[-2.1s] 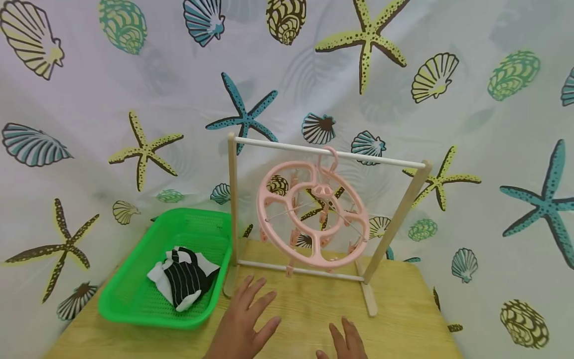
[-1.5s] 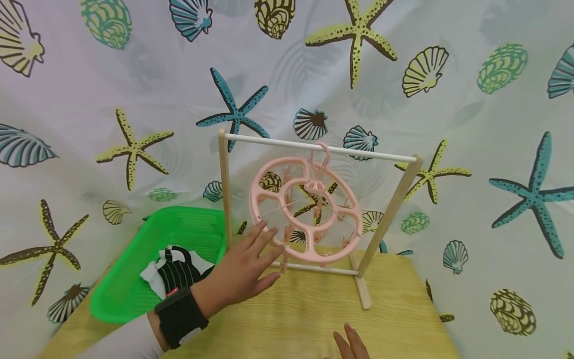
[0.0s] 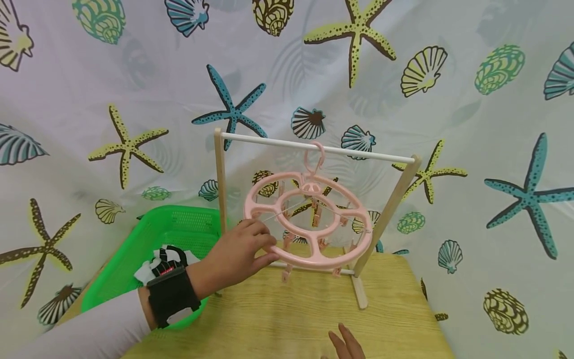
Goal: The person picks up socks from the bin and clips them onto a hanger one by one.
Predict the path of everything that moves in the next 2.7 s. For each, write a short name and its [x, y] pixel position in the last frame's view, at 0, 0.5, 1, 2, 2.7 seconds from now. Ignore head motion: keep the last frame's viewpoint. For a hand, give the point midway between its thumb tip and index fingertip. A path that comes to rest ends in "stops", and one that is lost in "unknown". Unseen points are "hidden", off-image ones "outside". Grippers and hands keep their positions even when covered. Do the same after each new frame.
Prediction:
left hand: [279, 250] [282, 253] [285, 255] [283, 255] [261, 241]
right hand: [319, 351] [318, 299] [299, 264] [289, 272] [292, 273]

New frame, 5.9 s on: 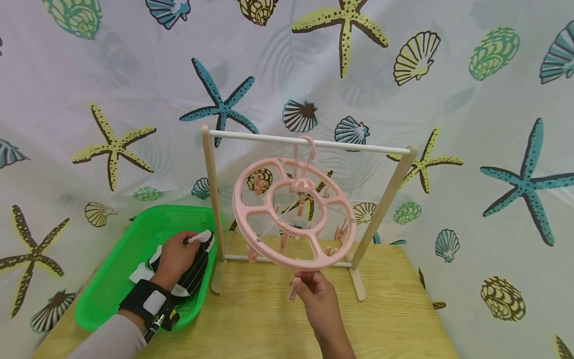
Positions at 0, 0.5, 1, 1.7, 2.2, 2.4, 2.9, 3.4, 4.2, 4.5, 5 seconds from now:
black sock with white stripes: [195, 263] [218, 265] [235, 305] [275, 328] [274, 329] [275, 329] [273, 325] [271, 324] [273, 328] [275, 331] [266, 306]
left hand: [204, 234] [223, 246] [245, 282] [287, 297] [286, 294] [287, 292] [285, 290] [278, 284] [288, 262] stops

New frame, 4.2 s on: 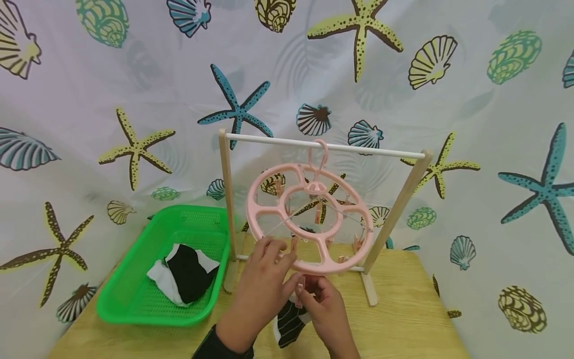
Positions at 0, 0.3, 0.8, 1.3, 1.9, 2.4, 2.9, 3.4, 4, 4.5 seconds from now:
black sock with white stripes: [291, 323] [293, 326] [284, 301] stops
left hand: [301, 263] [301, 263] [302, 264] [296, 262] [286, 261] [285, 260] [283, 259] [282, 259] [281, 256] [272, 249]
right hand: [298, 277] [296, 277] [301, 275] [345, 276] [351, 263] [336, 270] [339, 271] [336, 274] [327, 280] [325, 281]

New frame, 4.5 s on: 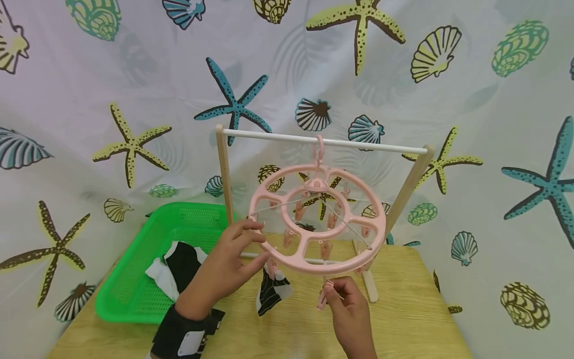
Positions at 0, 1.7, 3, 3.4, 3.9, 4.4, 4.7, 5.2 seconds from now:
plain black sock: [184, 265] [184, 265] [194, 267] [197, 267] [209, 256] [233, 266] [257, 305] [290, 330]
left hand: [271, 247] [183, 253] [178, 257] [193, 244] [213, 234] [233, 252] [259, 286] [293, 307]

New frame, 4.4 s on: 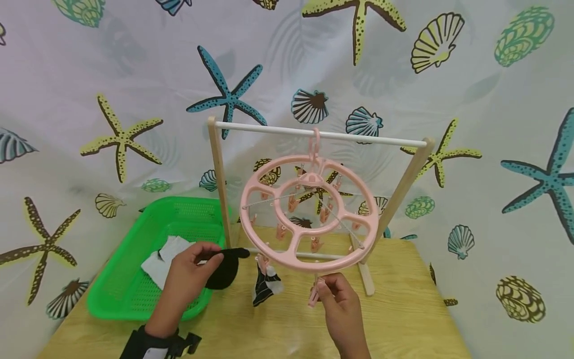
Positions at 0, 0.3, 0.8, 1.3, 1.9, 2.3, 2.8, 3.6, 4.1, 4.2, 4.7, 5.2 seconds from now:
plain black sock: [223, 268] [251, 308] [285, 331] [294, 321] [291, 320] [287, 318] [289, 320] [293, 321] [293, 313] [291, 308] stops
left hand: [228, 248] [255, 283] [289, 304] [300, 292] [297, 288] [289, 276] [296, 254] [300, 262] [299, 262] [297, 262] [292, 261] [289, 261]
right hand: [317, 276] [317, 276] [315, 278] [313, 280] [308, 277] [308, 276] [310, 275] [308, 275] [310, 274] [311, 275] [322, 278] [357, 260]

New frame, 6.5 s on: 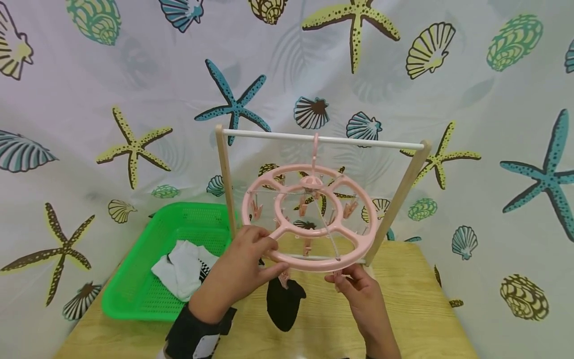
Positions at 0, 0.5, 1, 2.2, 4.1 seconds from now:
pink round clip hanger: [309, 213] [309, 214] [308, 213] [318, 212] [325, 209]
white sock: [179, 268] [179, 268] [179, 268] [179, 268] [195, 247]
left hand: [285, 256] [281, 257] [279, 255] [188, 244] [191, 223]
right hand: [333, 266] [327, 276] stops

